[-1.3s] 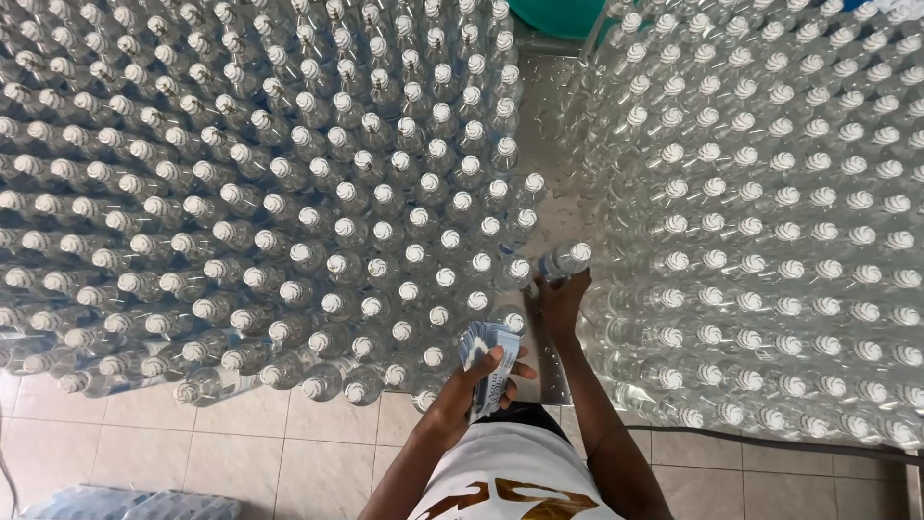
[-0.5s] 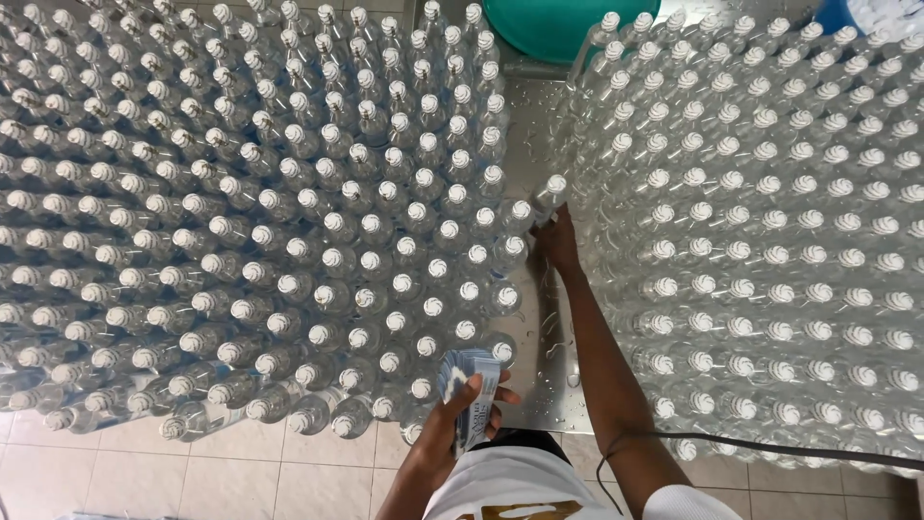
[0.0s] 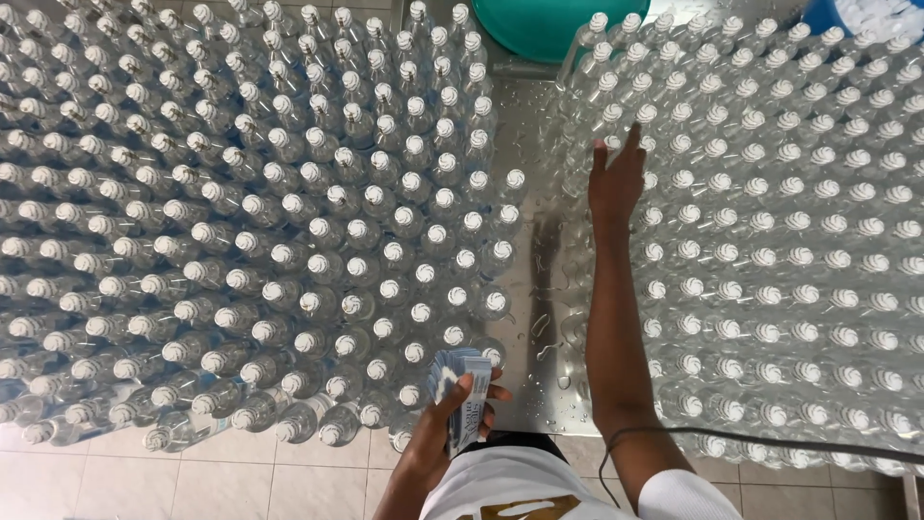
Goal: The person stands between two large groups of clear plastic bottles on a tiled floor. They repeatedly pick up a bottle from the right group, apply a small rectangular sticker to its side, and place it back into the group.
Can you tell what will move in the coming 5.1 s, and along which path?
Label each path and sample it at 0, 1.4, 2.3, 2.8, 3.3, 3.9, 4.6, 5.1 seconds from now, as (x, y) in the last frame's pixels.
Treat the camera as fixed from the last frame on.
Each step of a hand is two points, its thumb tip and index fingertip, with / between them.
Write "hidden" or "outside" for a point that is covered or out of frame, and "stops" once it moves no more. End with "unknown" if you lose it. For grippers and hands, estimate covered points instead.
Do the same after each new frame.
stack of blue and white labels: (461, 394) (478, 406) (473, 398) (471, 398) (459, 401) (462, 401) (451, 393) (454, 378)
clear bottle with white cap: (596, 165) (596, 165) (596, 165) (542, 298) (545, 299) (540, 300) (548, 215) (510, 163)
blue and white label sleeve: hidden hidden (547, 295) (544, 299) (536, 301) (530, 303) (539, 224) hidden
left hand: (466, 378)/(501, 373) (489, 393)/(519, 393) (478, 385)/(513, 386) (475, 384)/(511, 385) (464, 386)/(492, 388) (468, 391)/(498, 394) (455, 378)/(492, 375) (454, 360)/(489, 358)
right hand: (601, 139)/(640, 121) (501, 393)/(498, 368) (569, 282)/(558, 266) (517, 307)/(569, 270) (518, 302)/(570, 287) (512, 313)/(545, 287) (539, 237)/(548, 221) (555, 163)/(548, 139)

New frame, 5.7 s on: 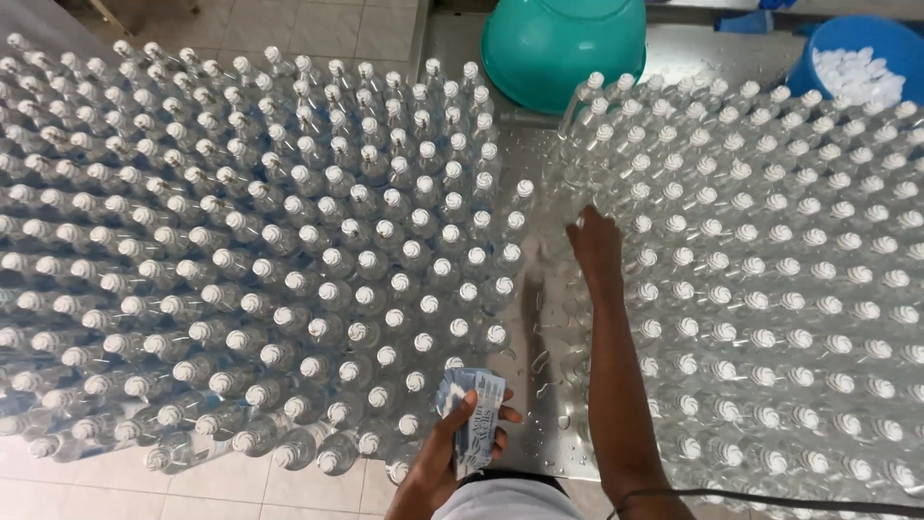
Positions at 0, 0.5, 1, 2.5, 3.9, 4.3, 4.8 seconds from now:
stack of blue and white labels: (472, 415) (460, 434) (456, 429) (472, 431) (444, 404) (442, 388) (442, 386)
clear bottle with white cap: (569, 240) (532, 359) (535, 354) (545, 338) (549, 200) (516, 177) (514, 187)
blue and white label sleeve: hidden hidden hidden (547, 333) (543, 217) hidden hidden
left hand: (471, 393)/(510, 395) (459, 418)/(500, 421) (459, 421)/(489, 452) (476, 418)/(507, 417) (446, 382)/(479, 382) (444, 371)/(477, 368) (442, 371)/(476, 367)
right hand: (570, 225)/(581, 221) (526, 353)/(533, 327) (491, 410)/(483, 376) (530, 337)/(582, 316) (534, 224)/(547, 203) (504, 211)/(511, 185) (527, 198)/(536, 182)

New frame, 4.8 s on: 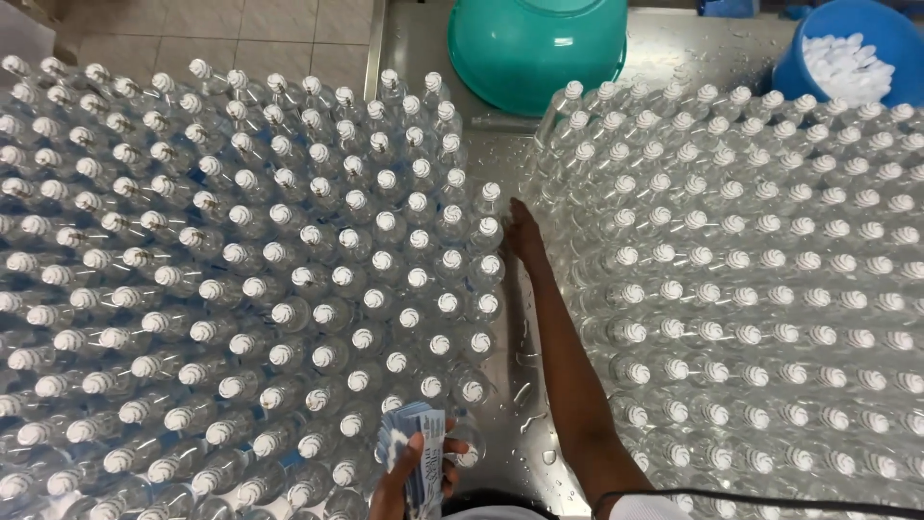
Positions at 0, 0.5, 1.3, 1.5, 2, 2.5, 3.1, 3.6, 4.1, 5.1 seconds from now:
stack of blue and white labels: (414, 452) (412, 448) (405, 465) (415, 476) outside outside outside outside outside outside
clear bottle with white cap: hidden hidden (567, 170) (564, 171) (522, 369) (509, 420) (509, 420) (509, 420) (519, 413) (518, 384)
blue and white label sleeve: hidden hidden hidden hidden hidden hidden (507, 490) (528, 391) (526, 388) (514, 374)
left hand: (414, 438)/(452, 423) (411, 438)/(445, 429) (400, 450)/(440, 435) (412, 460)/(455, 444) (438, 500)/(489, 504) outside outside/(486, 513) outside/(473, 508) outside/(477, 513) outside/(452, 511)
right hand: (503, 216)/(511, 196) (491, 235)/(489, 202) (569, 153)/(604, 133) (570, 149)/(591, 137) (524, 359)/(538, 346) outside/(465, 498) (532, 477)/(529, 455) (550, 379)/(540, 362) (505, 389)/(570, 363) (499, 380)/(526, 372)

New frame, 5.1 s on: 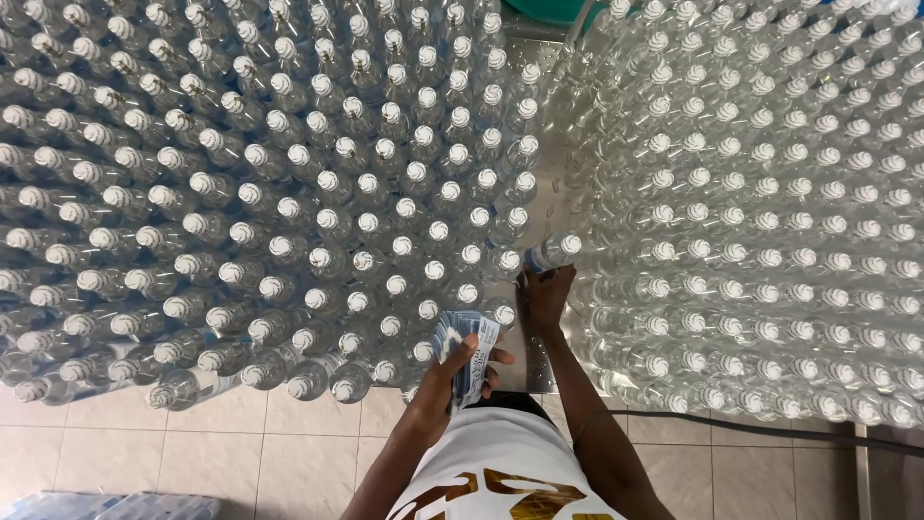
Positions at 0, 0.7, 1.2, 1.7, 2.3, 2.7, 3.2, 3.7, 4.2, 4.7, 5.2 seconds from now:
stack of blue and white labels: (465, 352) (448, 327) (443, 307) (448, 308) (475, 350) (471, 377) (500, 361) (485, 350) (481, 350) (487, 347) (468, 355)
clear bottle with white cap: (552, 254) (561, 111) (516, 61) stops
clear bottle with white cap: hidden hidden (602, 35) (597, 49) (566, 243) stops
blue and white label sleeve: (541, 259) (550, 130) hidden hidden hidden hidden hidden hidden hidden hidden hidden
blue and white label sleeve: hidden hidden hidden hidden hidden hidden hidden (549, 297) (567, 235) (572, 236) (560, 247)
left hand: (471, 338)/(500, 339) (443, 308)/(484, 308) (436, 286)/(473, 283) (441, 288)/(478, 282) (473, 331)/(513, 335) (471, 354)/(513, 357) (511, 348)/(531, 347) (494, 330)/(519, 334) (490, 330)/(519, 331) (496, 330)/(523, 334) (477, 335)/(507, 333)
right hand: (527, 264)/(552, 258) (536, 139)/(560, 115) (510, 93)/(505, 76) (603, 21)/(617, 14) (561, 241)/(594, 208) (522, 310)/(534, 283) (523, 352)/(525, 317) (583, 291)/(589, 273) (592, 233)/(600, 223) (563, 248)/(610, 215) (539, 257)/(584, 224)

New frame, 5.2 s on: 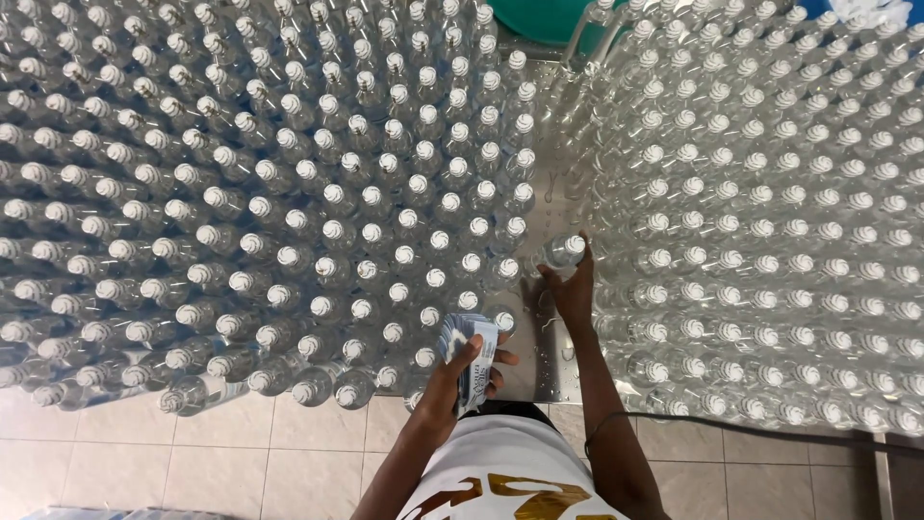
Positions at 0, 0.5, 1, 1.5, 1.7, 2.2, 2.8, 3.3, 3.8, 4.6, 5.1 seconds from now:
stack of blue and white labels: (468, 358) (456, 352) (439, 336) (435, 303) (434, 300) (451, 318) (496, 365) (507, 369) (496, 361) (482, 349) (471, 352)
clear bottle with white cap: (560, 257) (558, 236) (560, 111) (509, 53) stops
clear bottle with white cap: (586, 32) (586, 32) (586, 32) (586, 32) (585, 28) (580, 111) (552, 267) stops
blue and white label sleeve: (560, 256) (548, 241) (553, 128) hidden hidden hidden hidden hidden hidden hidden hidden
blue and white label sleeve: hidden hidden hidden hidden hidden hidden hidden hidden (564, 294) (559, 259) (542, 269)
left hand: (476, 339)/(506, 338) (461, 331)/(493, 332) (438, 318)/(475, 315) (437, 296)/(467, 291) (438, 292)/(467, 285) (449, 305)/(490, 297) (500, 347)/(540, 358) (511, 349)/(545, 362) (501, 340)/(527, 347) (490, 327)/(515, 334) (479, 328)/(509, 334)
right hand: (539, 266)/(583, 233) (532, 252)/(556, 234) (535, 141)/(563, 119) (525, 73)/(515, 72) outside (583, 95)/(599, 85) (538, 324)/(534, 297) (540, 338)/(538, 316) (588, 283)/(589, 268) (540, 283)/(592, 234) (527, 270)/(555, 265)

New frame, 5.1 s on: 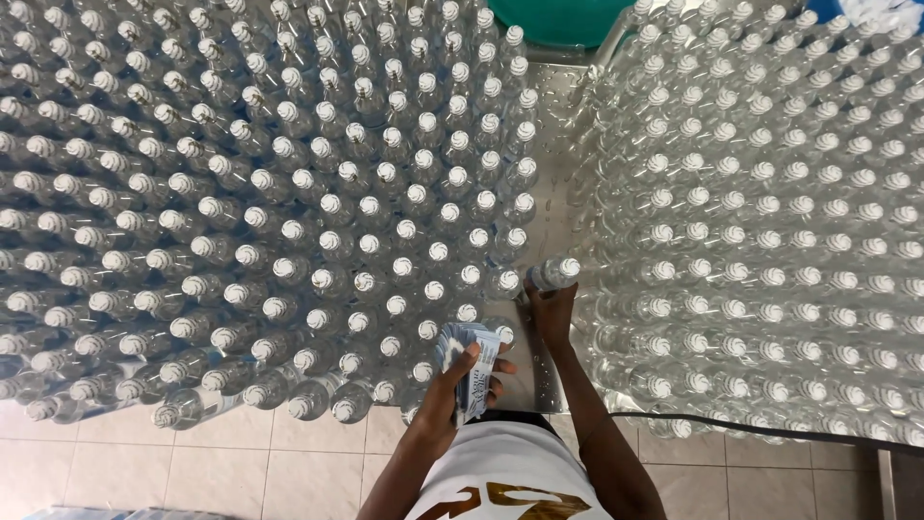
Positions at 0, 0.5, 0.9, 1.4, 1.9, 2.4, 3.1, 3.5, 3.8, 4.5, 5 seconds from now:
stack of blue and white labels: (468, 368) (464, 354) (437, 332) (429, 325) (420, 333) (415, 334) (458, 366) (481, 389) (490, 402) (484, 386) (471, 378)
clear bottle with white cap: (550, 276) (568, 208) (569, 97) (546, 56) (512, 21) (499, 22) stops
clear bottle with white cap: hidden hidden hidden (623, 26) (623, 26) (625, 32) (557, 176) (560, 257) stops
blue and white label sleeve: (541, 279) (556, 217) (559, 117) (540, 79) hidden hidden hidden hidden hidden hidden hidden
blue and white label sleeve: hidden hidden hidden hidden hidden hidden hidden hidden hidden (577, 275) (572, 248)
left hand: (475, 346)/(506, 349) (469, 334)/(501, 339) (435, 315)/(471, 305) (427, 310)/(460, 305) (421, 320)/(452, 317) (416, 324)/(447, 317) (452, 344)/(501, 338) (480, 366)/(524, 372) (500, 384)/(530, 385) (489, 367)/(523, 370) (474, 356)/(509, 357)
right hand: (526, 280)/(554, 274) (541, 215)/(568, 214) (547, 123)/(568, 104) (530, 87)/(547, 66) (506, 62)/(509, 35) (629, 0)/outside (553, 163)/(565, 140) (537, 315)/(528, 292) (512, 384)/(506, 358) (598, 261)/(596, 247) (581, 262)/(598, 228)

